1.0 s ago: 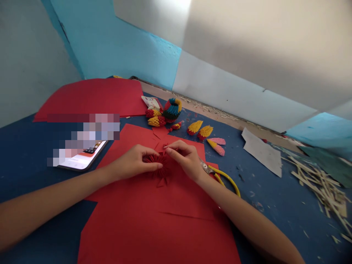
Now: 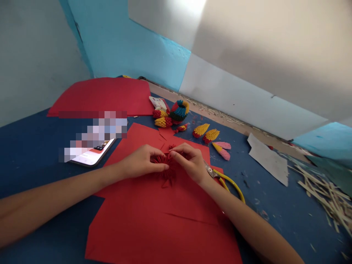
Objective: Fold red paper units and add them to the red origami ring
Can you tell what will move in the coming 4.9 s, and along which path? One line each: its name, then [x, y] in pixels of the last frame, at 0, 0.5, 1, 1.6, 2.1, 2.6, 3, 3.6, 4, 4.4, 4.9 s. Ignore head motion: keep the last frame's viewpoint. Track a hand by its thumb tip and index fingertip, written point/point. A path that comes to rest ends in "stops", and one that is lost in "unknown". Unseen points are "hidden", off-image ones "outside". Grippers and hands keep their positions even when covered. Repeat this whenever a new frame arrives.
left hand: [170, 167]/[167, 167] [170, 166]/[167, 167] [172, 165]/[162, 169] [172, 166]/[163, 169] [171, 166]/[162, 169] [170, 165]/[165, 167] [169, 165]/[169, 165] [169, 161]/[164, 164] [169, 164]/[166, 166] [168, 167]/[164, 167] [169, 157]/[163, 166]
right hand: [171, 152]/[170, 155] [170, 152]/[169, 156] [169, 148]/[171, 152] [170, 148]/[171, 152] [169, 149]/[170, 152] [169, 152]/[170, 155] [168, 154]/[168, 158] [184, 145]/[181, 143] [178, 151]/[173, 152] [175, 155]/[169, 149] [177, 154]/[174, 151]

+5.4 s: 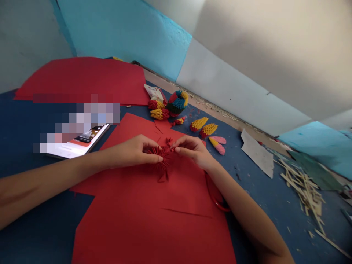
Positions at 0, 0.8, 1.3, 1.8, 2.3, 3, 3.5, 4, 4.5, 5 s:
folded red paper unit: [172, 149] [172, 150] [171, 150] [171, 149] [170, 150] [168, 150] [167, 151] [164, 151] hidden hidden
left hand: [164, 160]/[161, 161] [164, 160]/[160, 162] [164, 159]/[159, 162] [164, 159]/[158, 163] [163, 160]/[158, 163] [163, 158]/[164, 160] [163, 157]/[161, 160] [163, 157]/[160, 161] [164, 153]/[164, 154] [164, 153]/[165, 151]
right hand: [174, 149]/[173, 147] [174, 151]/[174, 148] [173, 151]/[173, 149] [173, 150]/[173, 148] [172, 151]/[172, 149] [168, 152]/[168, 149] [167, 151]/[172, 148] [163, 153]/[172, 147] [184, 131]/[181, 130] [173, 149]/[170, 148]

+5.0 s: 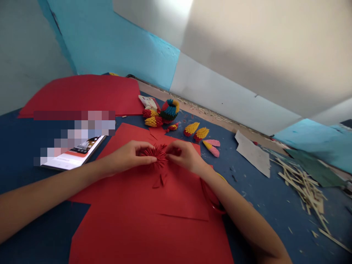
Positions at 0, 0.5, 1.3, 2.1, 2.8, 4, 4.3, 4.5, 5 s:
red origami ring: [156, 155] [156, 155] [155, 156] [151, 156] [152, 159] [150, 152] [151, 155] [152, 158] [152, 163]
folded red paper unit: [166, 154] [166, 148] [161, 149] [157, 153] hidden hidden hidden hidden hidden
left hand: [158, 159]/[159, 157] [158, 158]/[160, 156] [158, 160]/[160, 157] [158, 160]/[161, 159] [158, 159]/[158, 160] [155, 152]/[153, 153] [154, 157]/[155, 158] [155, 161]/[155, 161] [156, 165]/[157, 162]
right hand: [168, 155]/[165, 154] [167, 148]/[166, 147] [163, 147]/[164, 147] [160, 154]/[162, 151] [166, 149]/[162, 145] [160, 159]/[159, 160] [163, 158]/[158, 156] [165, 153]/[161, 155] [165, 156]/[160, 152]

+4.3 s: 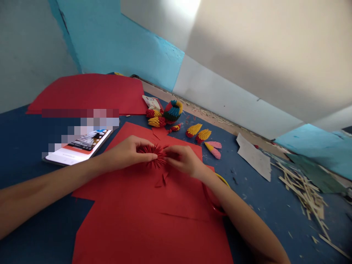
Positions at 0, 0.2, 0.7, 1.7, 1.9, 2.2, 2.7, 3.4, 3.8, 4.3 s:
red origami ring: [154, 155] [155, 158] [155, 162] [156, 165] [155, 165] [155, 164] [155, 164] [155, 162] stops
left hand: [158, 157]/[158, 157] [158, 160]/[158, 161] [159, 165]/[160, 162] [160, 169]/[157, 169] [161, 168]/[157, 169] [160, 168]/[156, 170] [159, 168]/[157, 170] [159, 166]/[158, 169] [159, 166]/[157, 169] [160, 165]/[154, 169]

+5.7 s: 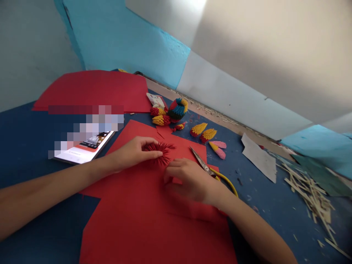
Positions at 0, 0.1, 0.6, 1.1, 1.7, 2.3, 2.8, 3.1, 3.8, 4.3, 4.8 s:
folded red paper unit: [164, 182] [164, 181] [175, 154] [172, 152] [171, 153] [171, 153] [171, 153] [168, 155] [166, 157] hidden hidden
left hand: [164, 153]/[164, 151] [164, 153]/[164, 152] [165, 151]/[163, 151] [165, 151]/[166, 155] [163, 159]/[165, 160] [163, 159]/[164, 159] [164, 159]/[164, 161] [165, 162]/[162, 164] [163, 161]/[163, 163] [164, 153]/[165, 150] [165, 151]/[164, 151]
right hand: [170, 184]/[167, 187] [169, 184]/[165, 186] [176, 155]/[177, 154] [174, 153]/[172, 151] [172, 154]/[170, 153] [172, 154]/[171, 153] [172, 155]/[170, 153] [169, 157]/[170, 154] [165, 159]/[171, 153] [172, 150]/[171, 144] [176, 146]/[175, 145]

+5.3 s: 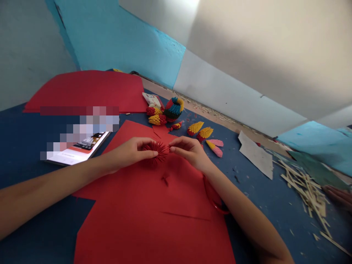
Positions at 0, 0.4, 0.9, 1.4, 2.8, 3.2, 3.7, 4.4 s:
folded red paper unit: [165, 178] [165, 178] [165, 178] [165, 178] [172, 180] [162, 156] stops
left hand: [160, 153]/[162, 150] [162, 154]/[162, 153] [160, 156]/[162, 150] [160, 155]/[162, 148] [161, 158]/[164, 150] [161, 157]/[162, 151] [160, 151]/[161, 154] [161, 156]/[161, 158]
right hand: [170, 150]/[170, 147] [165, 155]/[166, 147] [165, 153]/[167, 147] [164, 153]/[167, 148] [173, 186]/[172, 181] [163, 155]/[162, 156] stops

